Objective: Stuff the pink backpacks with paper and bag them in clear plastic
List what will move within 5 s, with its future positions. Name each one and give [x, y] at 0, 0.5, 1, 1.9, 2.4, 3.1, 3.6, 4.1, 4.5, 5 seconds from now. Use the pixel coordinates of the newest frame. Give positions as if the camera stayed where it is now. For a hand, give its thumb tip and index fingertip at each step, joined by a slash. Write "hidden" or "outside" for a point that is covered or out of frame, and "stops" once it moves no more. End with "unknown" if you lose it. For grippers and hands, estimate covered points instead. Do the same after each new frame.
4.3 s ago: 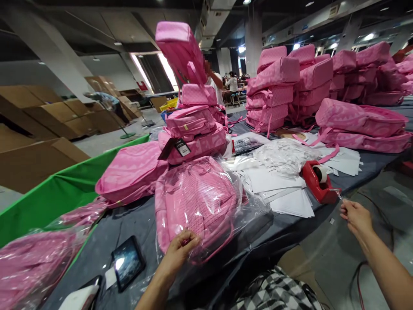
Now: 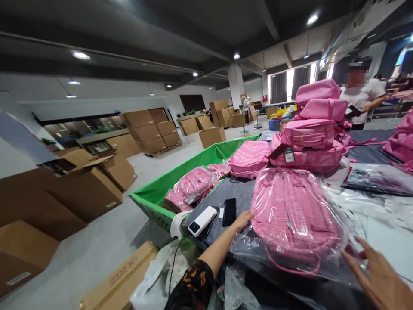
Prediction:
pink backpack in clear plastic bag: [294, 215] [292, 213] [226, 192] [194, 182] stops
pink patterned backpack with tag: [308, 134] [308, 134] [308, 134] [307, 134] [331, 108] [300, 240] [291, 230] [284, 230] [298, 240] [291, 243]
left hand: [259, 209]/[256, 215] [281, 264]/[267, 225] [201, 171]/[207, 171] unknown

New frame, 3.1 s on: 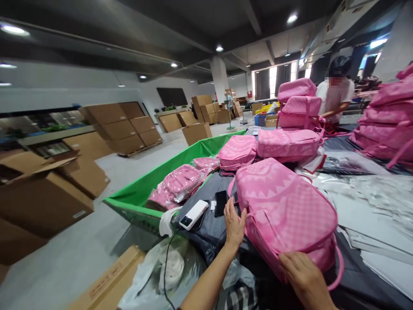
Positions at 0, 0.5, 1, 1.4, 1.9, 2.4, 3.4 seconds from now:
pink patterned backpack with tag: [285, 215] [279, 209] [272, 211] [286, 213] [279, 219] [280, 212] [281, 212]
small white packet: hidden hidden hidden hidden outside [264, 200] [267, 198]
left hand: [246, 208]/[235, 197] [298, 259]/[293, 222] [267, 251]/[283, 227] [272, 195]/[273, 195] [276, 175]/[270, 177] [275, 166]/[271, 166] [274, 163]/[272, 164]
right hand: [285, 259]/[276, 256] [374, 246]/[366, 243] [371, 206]/[361, 203] [391, 197]/[393, 206] outside [278, 222]/[270, 214] outside

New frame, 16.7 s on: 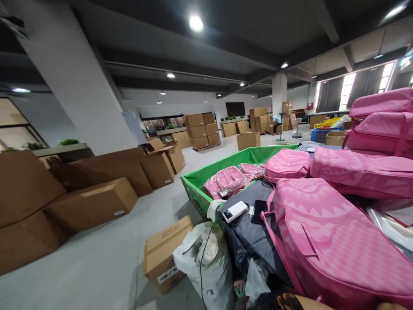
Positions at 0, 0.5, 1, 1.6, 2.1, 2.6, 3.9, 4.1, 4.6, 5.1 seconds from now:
pink patterned backpack with tag: hidden hidden [318, 219] [321, 239] [324, 240] [334, 250] [309, 224] stops

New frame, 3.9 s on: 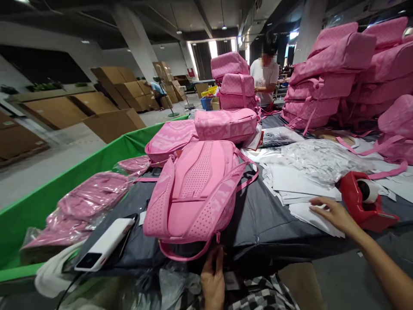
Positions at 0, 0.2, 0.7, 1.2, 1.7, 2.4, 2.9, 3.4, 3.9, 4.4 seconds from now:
translucent white paper sleeve: [316, 217] [316, 217] [317, 219] [285, 272] [253, 273] [249, 275] [262, 262] [254, 257] [243, 258] [240, 252]
left hand: [222, 249]/[223, 248] [233, 248]/[233, 246] [230, 270]/[227, 254] [285, 274]/[278, 264] [247, 277]/[249, 261] [241, 277]/[238, 275] [229, 242]/[222, 231] [232, 250]/[236, 251] [214, 258]/[213, 256] [219, 232]/[221, 233]
right hand: [307, 209]/[307, 205] [312, 207]/[317, 208] [311, 208]/[317, 209] [294, 277]/[282, 246] [261, 261]/[251, 231] [252, 259]/[256, 247] [259, 243]/[254, 242] [227, 237]/[242, 236] [221, 238]/[228, 234] [223, 223]/[233, 221]

